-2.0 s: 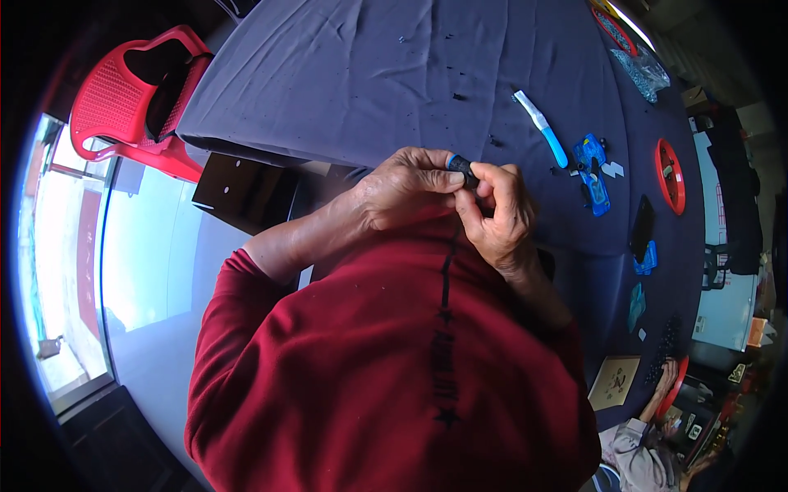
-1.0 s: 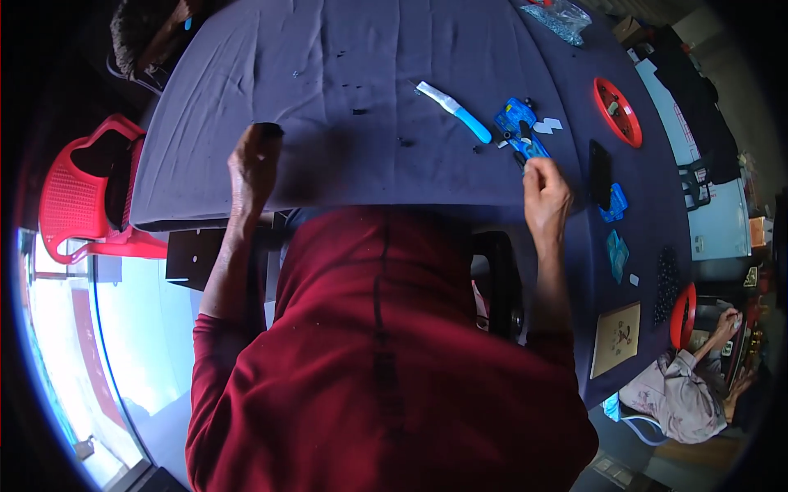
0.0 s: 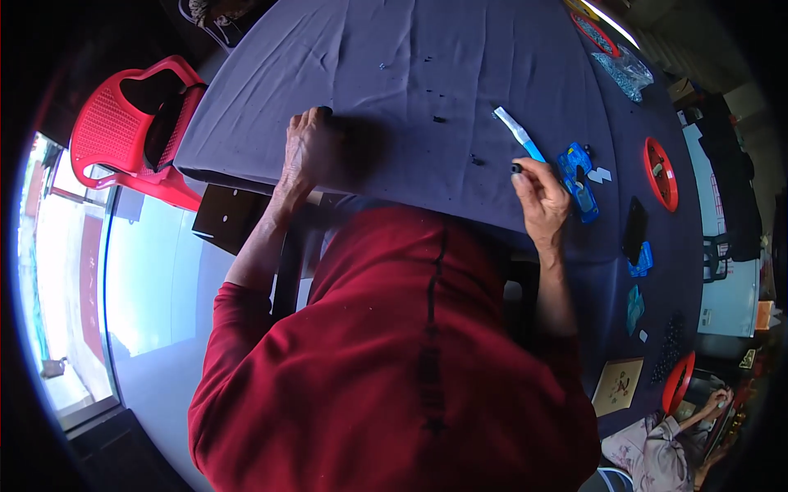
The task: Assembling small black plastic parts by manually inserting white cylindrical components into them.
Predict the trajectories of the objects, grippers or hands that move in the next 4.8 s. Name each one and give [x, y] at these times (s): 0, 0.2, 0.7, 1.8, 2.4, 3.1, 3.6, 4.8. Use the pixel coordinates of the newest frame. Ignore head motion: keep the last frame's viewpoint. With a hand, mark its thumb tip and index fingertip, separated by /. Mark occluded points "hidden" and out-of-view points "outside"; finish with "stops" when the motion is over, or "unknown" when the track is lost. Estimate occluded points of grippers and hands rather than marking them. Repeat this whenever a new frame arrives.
small black plastic part: [516, 167] [490, 169] [446, 188] [415, 190] [438, 223] [416, 185] [430, 257] [448, 187]
tiny black plastic cap: [475, 160] [475, 160] [475, 160] [475, 160] [475, 160] [475, 160] [475, 160] [480, 182]
tiny white cylindrical insert: [382, 65] [382, 65] [382, 65] [382, 65] [395, 104] [421, 188] hidden hidden
left hand: [337, 133]/[328, 112] [331, 123]/[323, 99] [430, 186]/[445, 181] [422, 214]/[419, 190] [439, 234]/[444, 225] [413, 196]/[413, 180] [427, 261]/[437, 252] [440, 191]/[448, 185]
right hand: [517, 176]/[521, 161] [490, 177]/[492, 161] [446, 198]/[451, 174] [455, 145]/[454, 133] [385, 58]/[381, 62] [427, 189]/[432, 182] [427, 270]/[445, 246] [485, 182]/[483, 172]

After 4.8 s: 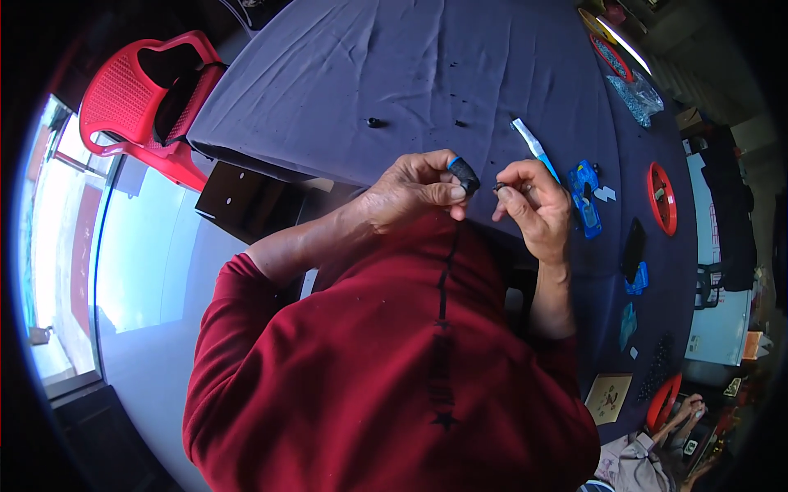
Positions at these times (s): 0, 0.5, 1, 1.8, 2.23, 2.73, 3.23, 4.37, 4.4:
small black plastic part: [469, 188] [478, 189] [473, 189] hidden hidden [462, 206] hidden [478, 188] [478, 187]
left hand: [462, 192]/[469, 186] [472, 194]/[474, 187] [463, 189]/[472, 188] [457, 193]/[457, 200] [451, 204]/[458, 203] [451, 209]/[459, 203] [450, 212]/[455, 210] [474, 194]/[480, 189] [475, 192]/[480, 188]
right hand: [503, 188]/[502, 178] [488, 194]/[492, 180] [474, 199]/[478, 181] [462, 200]/[471, 190] [457, 207]/[465, 199] [457, 211]/[474, 194] [458, 213]/[471, 214] [561, 156]/[563, 148] [561, 156]/[563, 149]

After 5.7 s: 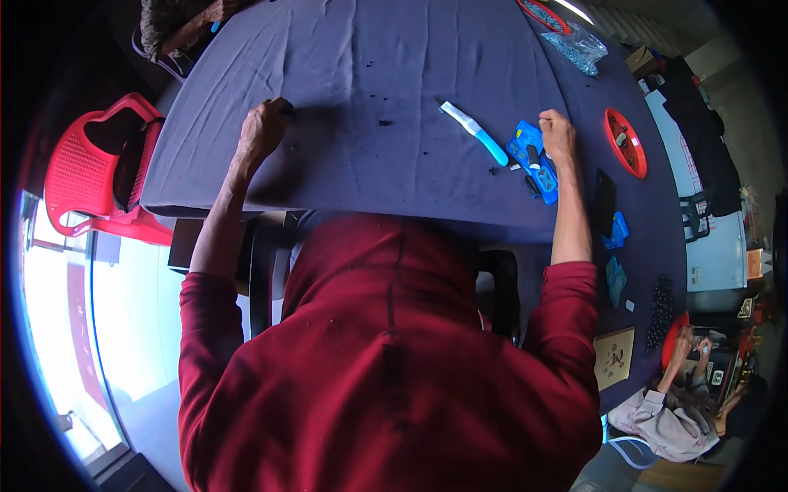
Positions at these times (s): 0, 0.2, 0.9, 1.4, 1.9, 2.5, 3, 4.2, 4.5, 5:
small black plastic part: hidden hidden hidden [437, 122] [437, 122] [437, 122] [437, 122] [459, 138] [466, 143] [474, 157]
tiny white cylindrical insert: hidden hidden [441, 109] [441, 109] [441, 109] [441, 109] hidden hidden [493, 159] [486, 167]
blue plastic blade case: [526, 144] [512, 144] hidden hidden [507, 141] stops
left hand: [286, 113]/[286, 109] [287, 115]/[285, 111] [276, 122]/[272, 106] [306, 136]/[309, 129] [321, 143]/[328, 129] [329, 126]/[326, 117] [307, 106]/[303, 101] [433, 118]/[449, 114] [463, 148]/[464, 140] [470, 166]/[476, 156]
right hand: [543, 121]/[543, 115] [534, 110]/[535, 105] [471, 125]/[472, 119] [464, 123]/[467, 111] [470, 171]/[477, 168] [453, 103]/[452, 99] [472, 106]/[473, 106] [511, 152]/[510, 151] [499, 156]/[497, 151] [491, 169]/[496, 161]

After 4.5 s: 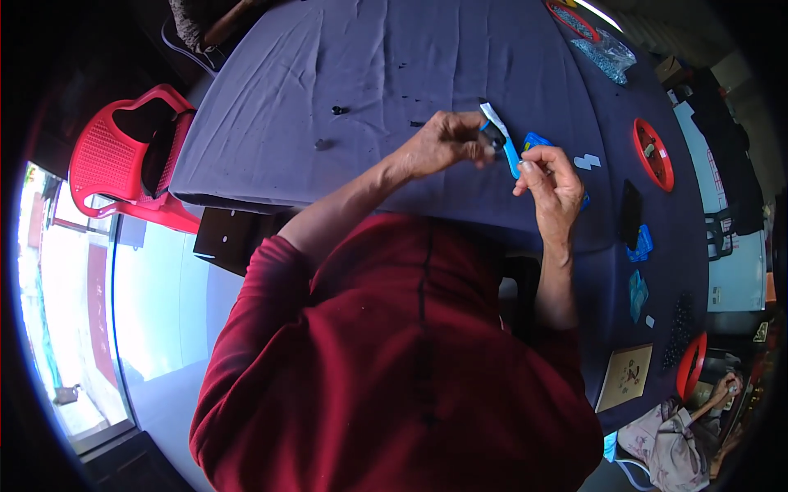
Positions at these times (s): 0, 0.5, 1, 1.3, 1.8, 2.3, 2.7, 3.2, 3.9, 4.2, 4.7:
small black plastic part: [495, 148] [502, 161] [496, 155] [499, 163] [500, 163] [498, 164] [501, 170] [485, 139] [447, 115] [462, 140] [464, 144]
left hand: [491, 152]/[493, 145] [497, 170]/[504, 160] [485, 145]/[501, 158] [486, 151]/[500, 158] [489, 161]/[497, 149] [496, 179]/[499, 156] [496, 173]/[500, 169] [476, 125]/[488, 141] [441, 120]/[452, 110] [452, 139]/[460, 136] [454, 145]/[460, 143]
right hand: [526, 161]/[524, 156] [518, 174]/[523, 166] [528, 170]/[531, 165] [530, 164]/[531, 160] [524, 171]/[529, 162] [516, 172]/[521, 160] [517, 165]/[520, 155] [504, 149]/[499, 129] [487, 150]/[494, 148] [488, 152]/[493, 151] [477, 151]/[466, 148]

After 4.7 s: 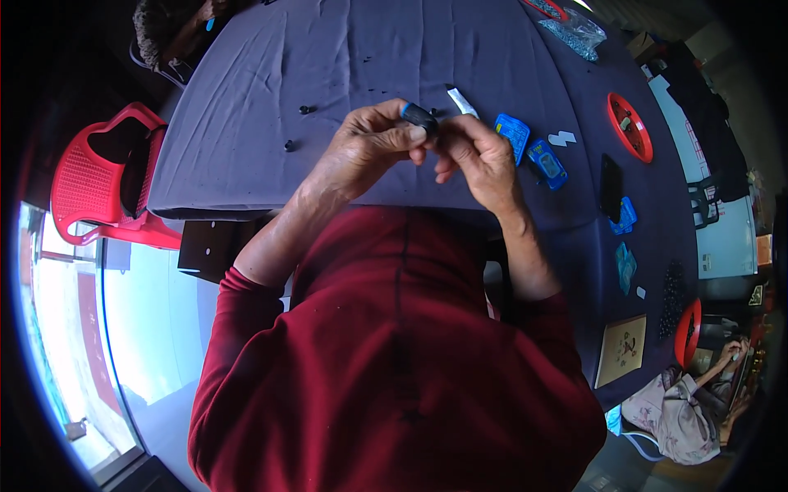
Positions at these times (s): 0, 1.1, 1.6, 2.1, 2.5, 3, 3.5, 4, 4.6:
small black plastic part: [430, 129] [450, 141] [452, 142] [443, 140] hidden hidden hidden [449, 141] [448, 142]
left hand: [420, 132]/[427, 129] [443, 146]/[444, 139] [444, 148]/[447, 139] [437, 145]/[446, 135] [434, 139]/[445, 137] [433, 146]/[442, 144] [442, 147]/[448, 148] [448, 151]/[451, 146] [448, 150]/[456, 153]
right hand: [445, 135]/[434, 134] [462, 145]/[463, 129] [458, 146]/[463, 132] [451, 146]/[457, 135] [442, 158]/[451, 129] [438, 150]/[449, 135] [444, 147]/[451, 134] [457, 144]/[457, 137] [446, 152]/[456, 140]

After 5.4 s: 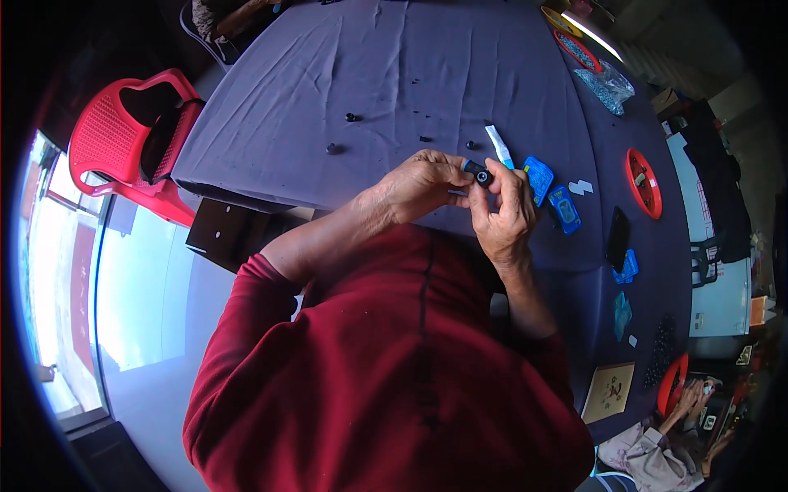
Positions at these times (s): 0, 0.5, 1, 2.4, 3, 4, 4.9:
blue and white craft knife: [500, 148] [500, 148] [500, 148] [499, 150] [518, 157] [502, 157] [492, 156]
small black plastic part: [332, 149] [332, 149] hidden [434, 156] [466, 112] [468, 142] [470, 147]
small black plastic part: [484, 177] [478, 180] [430, 155] hidden hidden hidden hidden
left hand: [468, 176]/[481, 177] [453, 174]/[455, 170] [334, 151]/[331, 137] [428, 162]/[439, 149] [458, 108]/[481, 99] [459, 138]/[475, 143] [459, 139]/[478, 148]
right hand: [477, 178]/[490, 162] [472, 181]/[479, 167] [428, 158]/[431, 147] [494, 129]/[492, 128] [516, 134]/[502, 135] [490, 152]/[498, 157] [489, 153]/[497, 165]

